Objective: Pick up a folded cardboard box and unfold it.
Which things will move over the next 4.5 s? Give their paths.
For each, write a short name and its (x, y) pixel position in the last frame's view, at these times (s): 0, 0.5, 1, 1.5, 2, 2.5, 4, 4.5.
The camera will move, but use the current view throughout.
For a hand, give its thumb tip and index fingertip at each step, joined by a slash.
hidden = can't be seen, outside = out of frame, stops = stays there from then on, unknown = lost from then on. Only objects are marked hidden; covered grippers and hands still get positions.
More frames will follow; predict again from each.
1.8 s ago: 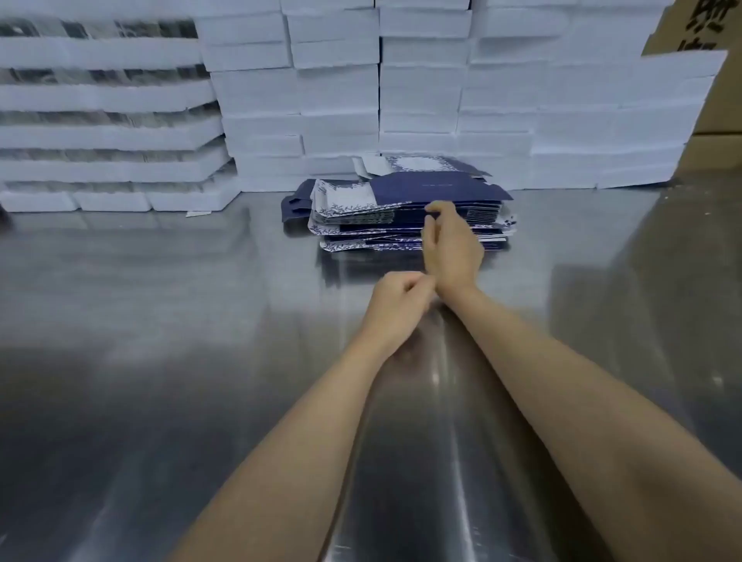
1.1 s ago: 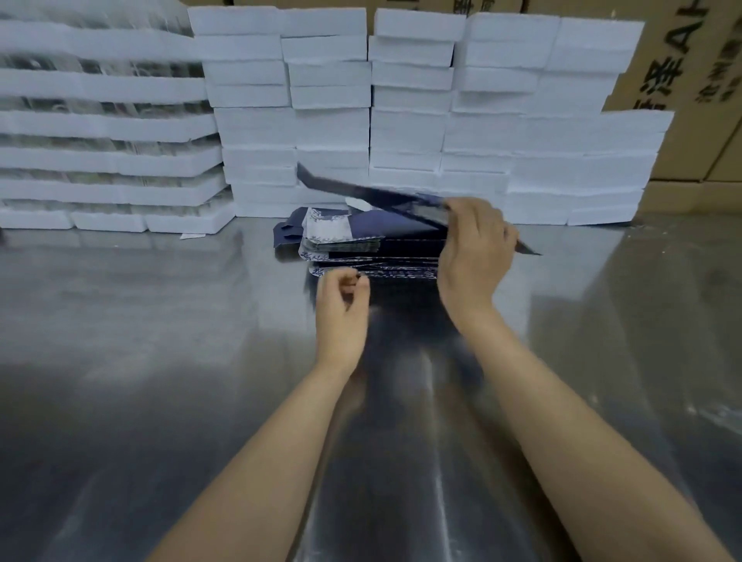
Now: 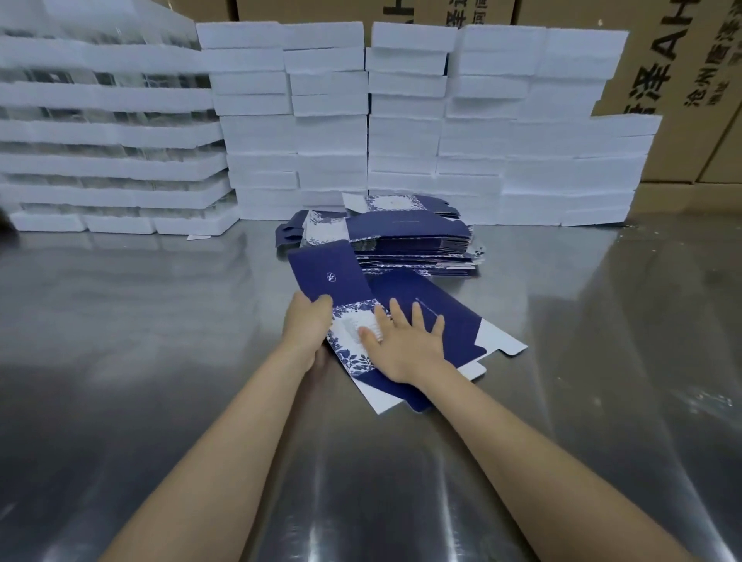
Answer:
navy floral cardboard box: (392, 328) (428, 288) (405, 257) (395, 262) (377, 260) (394, 264) (422, 274) (428, 276)
left hand: (322, 300)/(328, 297) (349, 254)/(350, 245) (364, 294)/(348, 231) (331, 248)/(336, 257) (307, 246)/(313, 248) (324, 245)/(334, 253) (394, 323)/(398, 253) (406, 328)/(397, 254)
right hand: (364, 329)/(379, 305) (486, 248)/(466, 269) (416, 283)/(428, 239) (466, 258)/(485, 241) (448, 310)/(430, 257) (430, 270)/(448, 262) (467, 253)/(449, 227) (462, 255)/(481, 221)

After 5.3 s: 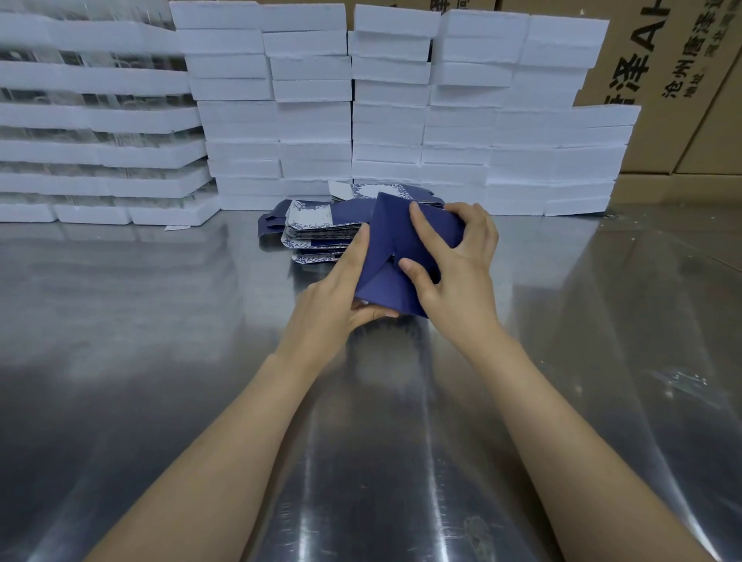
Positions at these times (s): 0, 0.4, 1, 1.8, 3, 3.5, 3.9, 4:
navy floral cardboard box: (406, 255) (410, 257) (418, 232) (401, 250) (404, 218) (390, 263) (393, 231) (384, 225)
left hand: (393, 307)/(358, 219) (396, 312)/(365, 227) (404, 303)/(358, 210) (386, 270)/(364, 241) (333, 295)/(352, 223) (321, 259)/(321, 263) (388, 278)/(309, 216) (377, 267)/(330, 223)
right hand: (407, 256)/(414, 206) (408, 256)/(423, 206) (481, 209)/(458, 201) (410, 243)/(445, 228) (453, 256)/(436, 223) (465, 279)/(459, 280) (421, 251)/(426, 223) (417, 276)/(428, 225)

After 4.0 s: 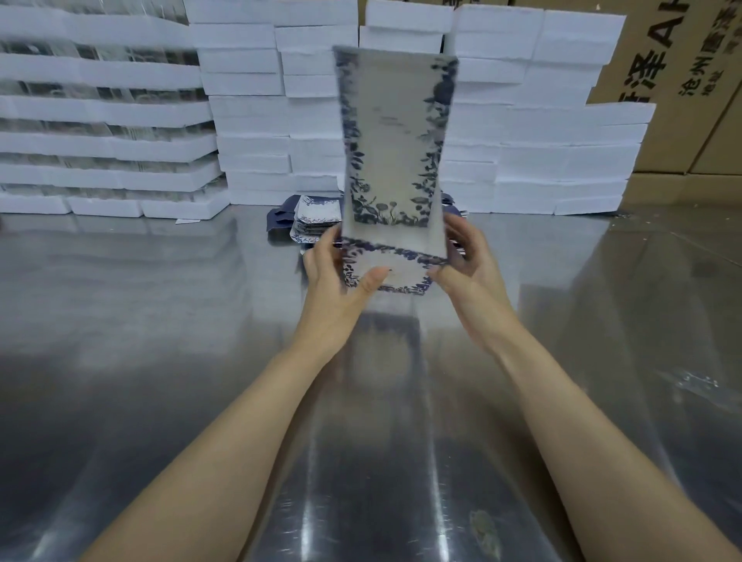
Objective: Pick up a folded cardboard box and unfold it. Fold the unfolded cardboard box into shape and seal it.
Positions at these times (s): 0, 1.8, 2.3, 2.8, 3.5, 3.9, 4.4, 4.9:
navy floral cardboard box: (394, 220) (396, 248) (465, 284) (460, 264) (431, 276) (418, 264) (417, 285) (398, 290)
left hand: (386, 261)/(340, 217) (363, 293)/(355, 224) unknown
right hand: (426, 271)/(437, 221) (448, 270)/(450, 216) (419, 269)/(408, 267) (432, 251)/(412, 262) (431, 206)/(434, 211) (556, 194)/(536, 180) (456, 224)/(437, 210) (447, 221)/(417, 245)

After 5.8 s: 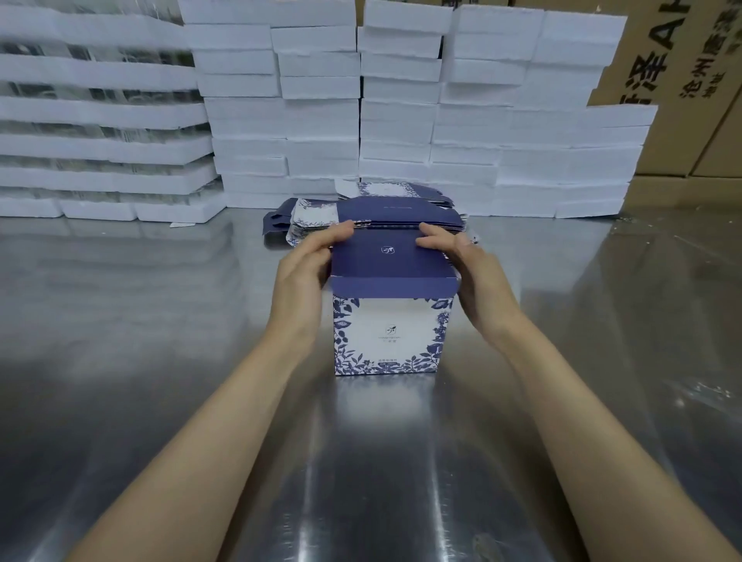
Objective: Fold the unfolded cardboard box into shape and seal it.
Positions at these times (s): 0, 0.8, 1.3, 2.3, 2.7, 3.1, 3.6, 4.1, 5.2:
navy floral cardboard box: (391, 301) (379, 305) (380, 307) (396, 268) (394, 266) (398, 286) (377, 292) (377, 294) (379, 280)
left hand: (329, 254)/(359, 233) (359, 236)/(362, 234) (372, 242)/(377, 226) (366, 264)/(369, 248) (375, 291)/(355, 242) (387, 281)/(357, 246) (370, 277)/(363, 269) (372, 266)/(366, 270) (334, 290)/(306, 237)
right hand: (444, 241)/(412, 245) (404, 243)/(406, 241) (391, 241)/(392, 236) (431, 274)/(441, 211) (417, 249)/(431, 223) (429, 251)/(428, 241) (387, 278)/(392, 263) (393, 266)/(395, 267) (421, 277)/(426, 235)

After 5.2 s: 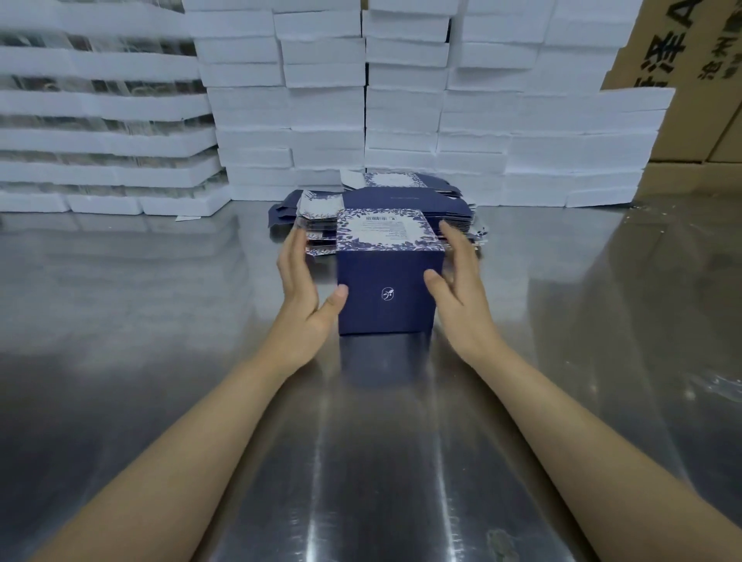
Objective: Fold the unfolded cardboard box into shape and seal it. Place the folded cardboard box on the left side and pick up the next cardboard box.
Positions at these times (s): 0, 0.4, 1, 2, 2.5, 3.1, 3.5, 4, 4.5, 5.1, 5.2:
navy floral cardboard box: (387, 272) (385, 238) (375, 249) (365, 288) (356, 288) (322, 265) (242, 236) (237, 193) (247, 178) (241, 180) (241, 180)
left hand: (342, 283)/(313, 230) (311, 211)/(327, 216) (385, 278)/(363, 225) (346, 238)/(363, 251) (359, 260)/(359, 245) (300, 237)/(303, 220) (287, 246)/(199, 205) (264, 191)/(203, 167) (269, 198)/(229, 182) (333, 272)/(350, 264) (384, 287)/(399, 279)
right hand: (431, 269)/(436, 226) (486, 228)/(455, 192) (371, 301)/(371, 238) (373, 295)/(378, 250) (393, 268)/(381, 259) (375, 289)/(363, 254) (299, 329)/(279, 314) (292, 335)/(279, 338) (298, 322)/(286, 325) (357, 279)/(345, 281) (396, 260)/(383, 252)

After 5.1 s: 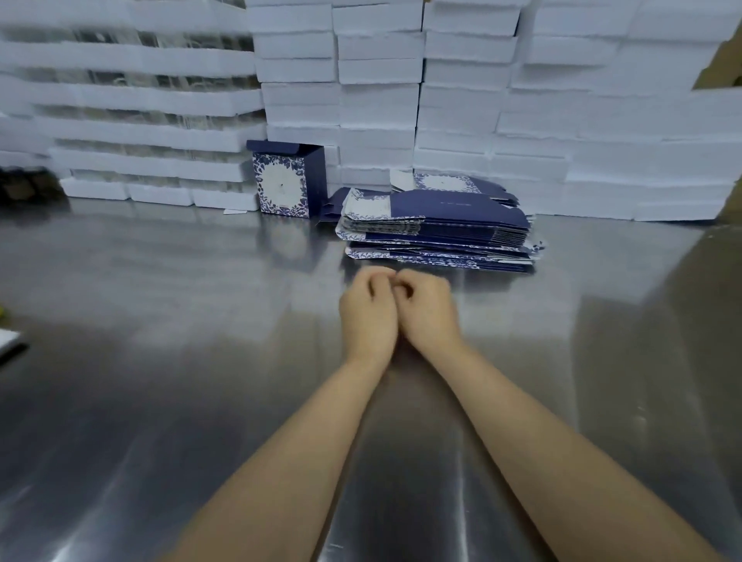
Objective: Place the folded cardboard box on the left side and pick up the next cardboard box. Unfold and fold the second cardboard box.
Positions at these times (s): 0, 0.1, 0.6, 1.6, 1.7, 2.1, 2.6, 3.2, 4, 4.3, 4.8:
navy floral cardboard box: (431, 207) (431, 207) (431, 211) (515, 269) (493, 284) (489, 237) (431, 296) (416, 321) (404, 292) (479, 267) (466, 260)
left hand: (377, 282)/(395, 274) (429, 302)/(447, 295) (438, 304)/(451, 312) (415, 255)/(453, 264) (411, 254)/(441, 263) (403, 253)/(433, 266) (363, 279)/(380, 281) (402, 314)/(355, 281) (334, 237)/(366, 242) (366, 259)/(371, 235) (409, 253)/(401, 253)
right hand: (401, 291)/(387, 292) (443, 272)/(429, 262) (452, 244)/(445, 208) (584, 206)/(595, 164) (535, 219)/(545, 192) (564, 196)/(563, 146) (442, 296)/(441, 269) (464, 321)/(490, 290) (443, 373)/(453, 274) (546, 263)/(533, 285) (550, 261)/(521, 278)

